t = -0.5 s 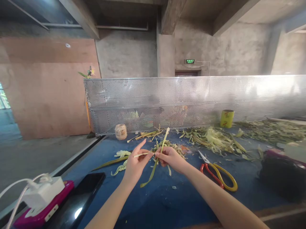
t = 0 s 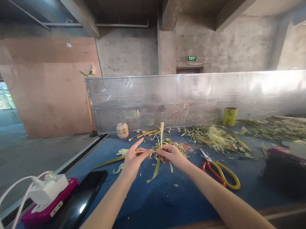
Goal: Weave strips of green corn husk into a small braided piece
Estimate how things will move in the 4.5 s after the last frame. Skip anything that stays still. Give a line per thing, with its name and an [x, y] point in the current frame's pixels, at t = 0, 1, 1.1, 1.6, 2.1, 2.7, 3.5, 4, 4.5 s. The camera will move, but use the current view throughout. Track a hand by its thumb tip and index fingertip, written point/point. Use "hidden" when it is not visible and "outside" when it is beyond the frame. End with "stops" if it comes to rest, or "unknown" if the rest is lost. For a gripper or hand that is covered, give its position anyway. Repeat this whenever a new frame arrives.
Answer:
left hand: [151, 149]/[142, 137] [157, 153]/[147, 140] [159, 155]/[149, 139] [159, 153]/[154, 141] [160, 156]/[152, 141] [157, 153]/[152, 143] [150, 148]/[147, 135] [150, 147]/[148, 134] [157, 155]/[147, 140]
right hand: [156, 149]/[158, 156] [156, 147]/[156, 144] [156, 149]/[154, 145] [158, 149]/[154, 153] [156, 147]/[157, 151] [155, 154]/[154, 149] [155, 152]/[155, 159] [154, 154]/[154, 162] [156, 152]/[158, 151]

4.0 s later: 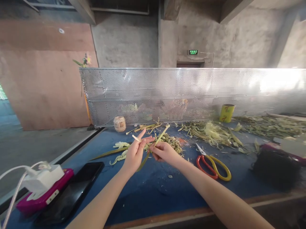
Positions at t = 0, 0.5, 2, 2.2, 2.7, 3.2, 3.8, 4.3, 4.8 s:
left hand: [146, 139]/[145, 128] [153, 148]/[144, 133] [154, 147]/[147, 135] [150, 145]/[144, 136] [150, 144]/[143, 134] [149, 145]/[143, 131] [147, 144]/[141, 133] [148, 146]/[144, 139] [151, 147]/[143, 134]
right hand: [150, 147]/[150, 154] [153, 145]/[155, 144] [156, 145]/[155, 135] [157, 152]/[149, 147] [153, 149]/[151, 150] [152, 143]/[158, 144] [151, 145]/[156, 137] [157, 149]/[149, 148] [153, 148]/[156, 151]

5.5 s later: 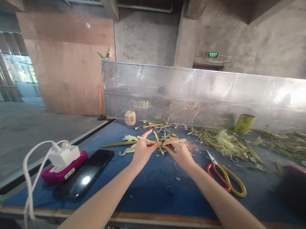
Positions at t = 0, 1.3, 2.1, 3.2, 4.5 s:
green corn husk braid: [161, 144] [163, 146] [168, 153] [166, 152] [161, 140]
left hand: [161, 142]/[159, 151] [167, 147]/[168, 147] [171, 155]/[163, 137] [168, 155]/[168, 141] [161, 142]/[156, 132]
right hand: [164, 146]/[162, 146] [170, 147]/[163, 149] [168, 149]/[171, 157] [169, 155]/[165, 154] [169, 146]/[160, 139]

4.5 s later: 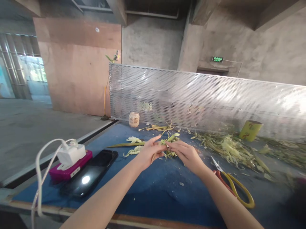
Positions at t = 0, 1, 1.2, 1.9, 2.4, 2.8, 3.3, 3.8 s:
green corn husk braid: [166, 143] [170, 148] [171, 146] [169, 146] [171, 144] [174, 144] [169, 147] [171, 147]
left hand: [166, 145]/[161, 134] [172, 151]/[163, 131] [171, 149]/[164, 131] [165, 142]/[151, 127] [167, 144]/[153, 128] [172, 150]/[158, 132] [171, 148]/[154, 128] [173, 150]/[158, 129]
right hand: [175, 149]/[165, 142] [170, 149]/[164, 141] [171, 147]/[165, 145] [167, 148]/[169, 156] [168, 147]/[168, 148] [175, 140]/[172, 142] [170, 143]/[161, 139] [174, 142]/[168, 144]

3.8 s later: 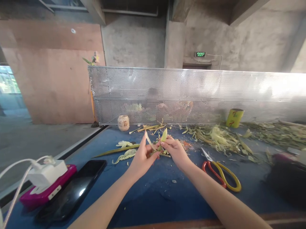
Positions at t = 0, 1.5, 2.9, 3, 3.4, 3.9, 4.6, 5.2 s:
left hand: [161, 150]/[145, 130] [157, 147]/[138, 128] [160, 153]/[149, 136] [160, 154]/[150, 138] [163, 155]/[152, 138] [161, 150]/[143, 131] [163, 153]/[145, 134] [165, 153]/[156, 136]
right hand: [161, 142]/[156, 145] [157, 147]/[157, 154] [158, 143]/[158, 147] [159, 142]/[159, 146] [163, 137]/[159, 144] [160, 140]/[154, 140] [156, 147]/[148, 145] [163, 140]/[154, 144]

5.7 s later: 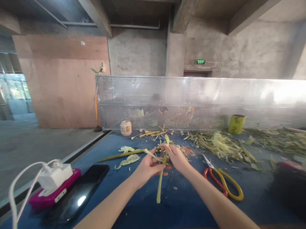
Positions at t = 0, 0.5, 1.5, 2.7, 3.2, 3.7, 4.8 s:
green corn husk braid: [164, 162] [154, 152] [157, 151] [156, 152] [157, 153] [157, 157] [159, 157]
left hand: [167, 164]/[157, 145] [155, 152]/[144, 142] [156, 151]/[141, 137] [156, 154]/[145, 137] [158, 157]/[149, 137] [157, 159]/[148, 138] [161, 160]/[152, 140]
right hand: [164, 144]/[159, 149] [159, 162]/[153, 162] [158, 153]/[161, 151] [159, 155]/[157, 155] [160, 155]/[161, 155] [158, 159]/[156, 160] [162, 160]/[167, 164]

